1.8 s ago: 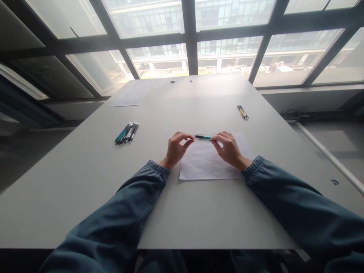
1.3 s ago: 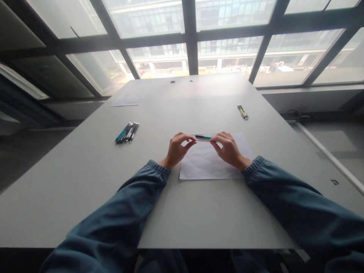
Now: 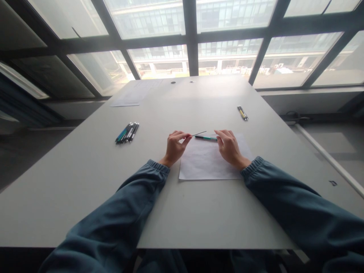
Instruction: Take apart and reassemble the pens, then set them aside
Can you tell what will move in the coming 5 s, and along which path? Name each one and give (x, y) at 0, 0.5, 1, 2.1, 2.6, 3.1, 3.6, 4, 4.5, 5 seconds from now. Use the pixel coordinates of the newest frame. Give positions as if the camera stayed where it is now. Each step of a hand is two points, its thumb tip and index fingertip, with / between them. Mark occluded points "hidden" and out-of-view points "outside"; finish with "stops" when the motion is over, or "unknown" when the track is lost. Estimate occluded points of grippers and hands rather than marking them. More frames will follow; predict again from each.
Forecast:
teal pen with black grip: (208, 139) (209, 141) (215, 132) (218, 132) (210, 137) (209, 138) stops
thin ink refill: (198, 133) (197, 132) (191, 127) (194, 131) (195, 137) hidden hidden hidden hidden hidden
left hand: (192, 137)/(192, 138) (191, 135)/(191, 136) (185, 131)/(186, 133) (187, 133)/(187, 134) (193, 138)/(193, 138) (195, 139)/(195, 139) stops
right hand: (218, 137)/(212, 132) (214, 143)/(211, 142) (218, 136)/(215, 135) (223, 135)/(220, 133) (215, 139)/(212, 138) (214, 140)/(211, 140) stops

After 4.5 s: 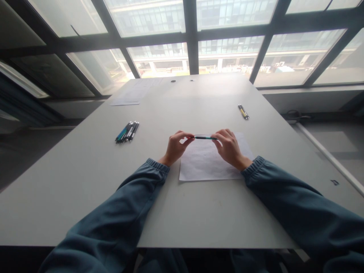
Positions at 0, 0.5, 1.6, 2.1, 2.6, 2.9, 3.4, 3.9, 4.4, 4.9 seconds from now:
right hand: (214, 139)/(211, 139) (213, 140)/(209, 141) (212, 142)/(209, 142) (214, 141)/(208, 142) (210, 143)/(209, 141) (210, 143)/(210, 144) (210, 143)/(210, 146) (210, 144)/(211, 148) (210, 144)/(210, 148) (218, 134)/(217, 127)

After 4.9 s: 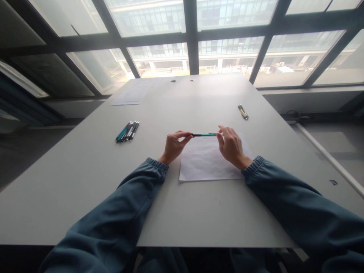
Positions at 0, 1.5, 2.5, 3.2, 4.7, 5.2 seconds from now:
left hand: (193, 137)/(193, 135) (193, 137)/(193, 133) (194, 138)/(191, 136) (186, 131)/(188, 138) (188, 133)/(191, 139) (190, 134)/(187, 145)
right hand: (218, 134)/(217, 128) (217, 135)/(215, 135) (216, 136)/(216, 136) stops

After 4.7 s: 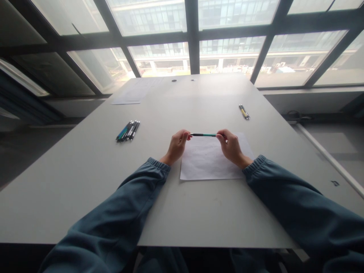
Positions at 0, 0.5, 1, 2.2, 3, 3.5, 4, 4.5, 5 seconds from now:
teal pen with black grip: (206, 135) (206, 136) (206, 136) (206, 135) (206, 136) (207, 136) (207, 138) (209, 132) (228, 139)
left hand: (188, 132)/(191, 138) (190, 133)/(187, 144) (191, 134)/(191, 143) (191, 133)/(192, 138) (192, 135)/(190, 144) (194, 135)/(193, 139) (195, 138)/(195, 138) (197, 139)/(196, 141) (187, 136)/(191, 131)
right hand: (217, 135)/(217, 137) (215, 135)/(215, 138) (216, 135)/(216, 138) (216, 135)/(216, 137) (217, 135)/(216, 138) (217, 134)/(217, 138) (218, 133)/(219, 143) (223, 126)/(220, 127) (236, 119)/(236, 130)

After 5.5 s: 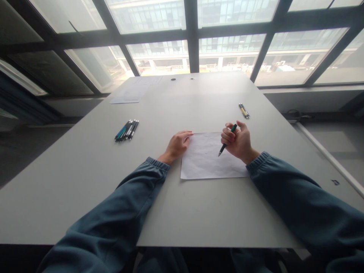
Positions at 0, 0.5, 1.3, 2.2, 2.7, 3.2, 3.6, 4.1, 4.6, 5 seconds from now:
teal pen with black grip: (228, 140) (222, 130) (217, 148) (215, 147) (229, 143) (214, 139) (213, 137) (211, 139) (205, 142) (197, 139)
white sheet of paper: (215, 155) (217, 156) (221, 162) stops
left hand: (189, 139)/(194, 135) (194, 142)/(198, 138) (198, 149)/(200, 145) (198, 149)/(200, 145) (197, 149)/(200, 145) (198, 143)/(205, 136) (202, 153)/(209, 142) (204, 156)/(208, 149) (199, 142)/(199, 137) (196, 136)/(196, 136)
right hand: (235, 119)/(230, 129) (239, 114)/(222, 124) (201, 148)/(207, 150) (202, 149)/(207, 150) (215, 133)/(214, 136) (212, 145)/(212, 125) (210, 138)/(212, 127) (207, 141)/(207, 126) (204, 146)/(210, 122) (203, 145)/(201, 135)

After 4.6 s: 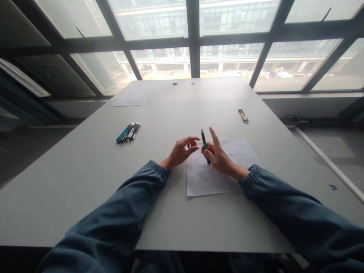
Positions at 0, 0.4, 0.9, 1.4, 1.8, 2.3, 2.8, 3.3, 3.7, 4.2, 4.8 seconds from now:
teal pen with black grip: (205, 146) (198, 144) (193, 139) (196, 135) (230, 106) (257, 109) (249, 114) (245, 115) stops
left hand: (200, 147)/(200, 141) (197, 140)/(197, 140) (188, 132)/(188, 135) (184, 130)/(188, 130) (182, 129)/(186, 129) (183, 129)/(187, 130) (185, 133)/(189, 132) (186, 134)/(191, 134) stops
right hand: (205, 151)/(211, 127) (203, 150)/(202, 139) (206, 148)/(205, 151) (208, 144)/(207, 149) (239, 115)/(236, 119) (263, 114)/(260, 116) (255, 118)/(254, 121) (250, 121)/(250, 124) stops

